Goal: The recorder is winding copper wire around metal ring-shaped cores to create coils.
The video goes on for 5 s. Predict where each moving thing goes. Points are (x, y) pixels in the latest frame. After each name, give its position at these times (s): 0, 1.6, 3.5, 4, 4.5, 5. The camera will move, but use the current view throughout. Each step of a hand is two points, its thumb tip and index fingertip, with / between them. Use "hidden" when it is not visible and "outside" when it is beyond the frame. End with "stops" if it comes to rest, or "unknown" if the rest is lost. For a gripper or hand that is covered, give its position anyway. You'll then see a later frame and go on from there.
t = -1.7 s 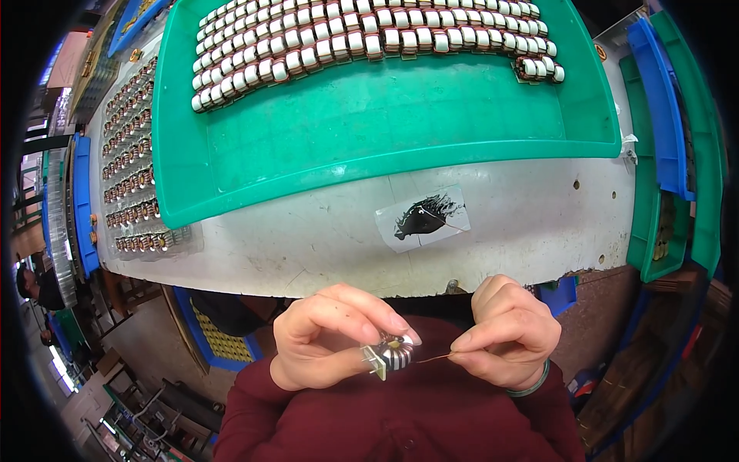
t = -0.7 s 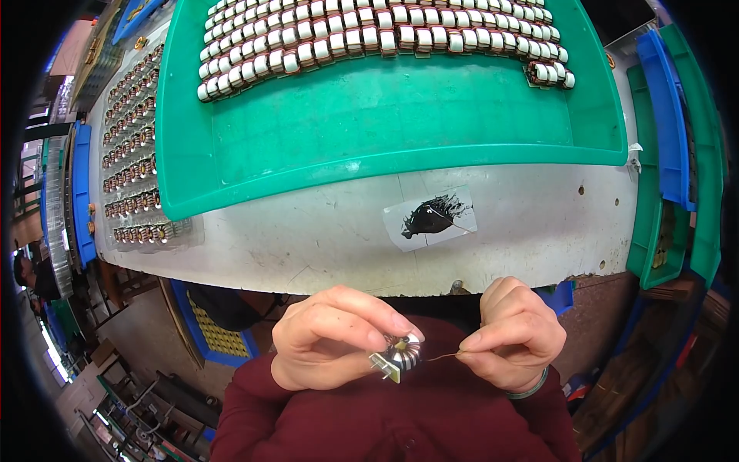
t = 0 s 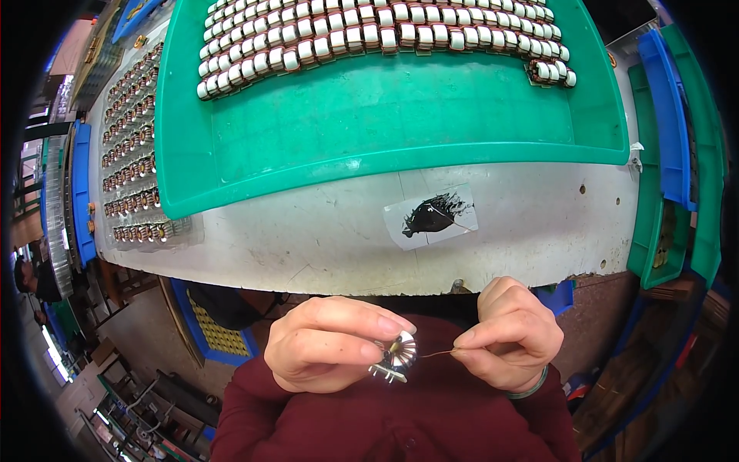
short thin copper wire: (440, 353) (447, 350) (446, 342) (448, 340) (451, 345) (465, 290)
left hand: (388, 359)/(377, 356) (392, 359)/(373, 332) (394, 360)/(368, 342) (391, 360)/(372, 344) (391, 362)/(372, 343) (383, 360)/(368, 322)
right hand: (443, 348)/(457, 342) (454, 346)/(459, 338) (453, 340)/(468, 335) (455, 344)/(474, 341) (454, 345)/(475, 343) (502, 303)/(493, 293)

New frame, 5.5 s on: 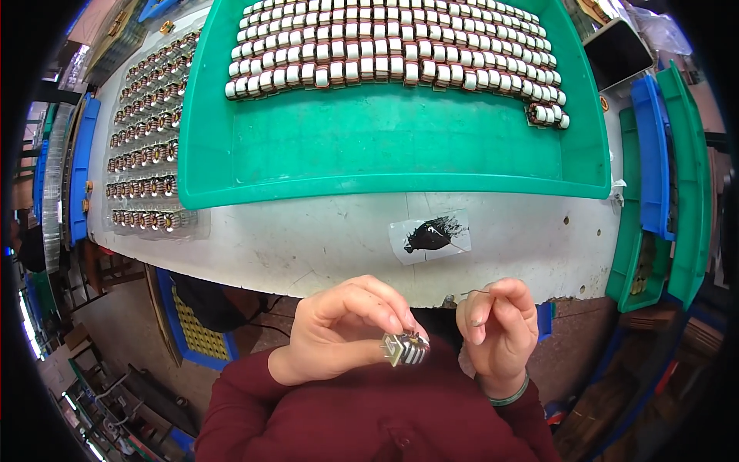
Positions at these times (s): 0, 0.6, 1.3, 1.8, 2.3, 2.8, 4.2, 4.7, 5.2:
copper-wound toroidal coil with base: (405, 349) (423, 362) (442, 343) (431, 341) (415, 312) (349, 259) (104, 222) stops
short thin copper wire: (476, 291) (427, 292) (463, 288) (412, 279) (429, 256) (507, 256) (505, 251) (506, 256) (472, 248)
left hand: (398, 359)/(389, 332) (407, 361)/(409, 363) (417, 356)/(411, 350) (414, 351)/(415, 361) (393, 315)/(396, 322) (349, 266)/(363, 238) (106, 210)/(106, 207) (109, 214)/(108, 204) (150, 268)/(146, 262)
right hand: (498, 307)/(487, 289) (421, 372)/(424, 328) (415, 356)/(444, 317) (409, 373)/(428, 316) (394, 358)/(434, 295) (451, 352)/(501, 300) (531, 259)/(540, 241) (531, 266)/(534, 246) (488, 278)/(489, 279)

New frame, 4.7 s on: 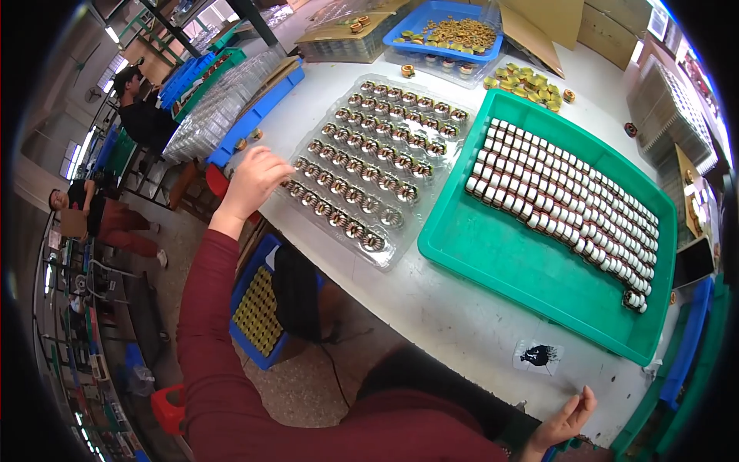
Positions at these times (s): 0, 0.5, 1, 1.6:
short thin copper wire: (562, 388) (553, 371) (545, 368) hidden
left hand: (285, 178)/(290, 170) (304, 253)/(307, 246) (341, 293)/(344, 287) (222, 159)/(239, 153)
right hand: (575, 400)/(583, 388) (553, 394)/(553, 395) (550, 395)/(558, 386) (269, 200)/(254, 189)

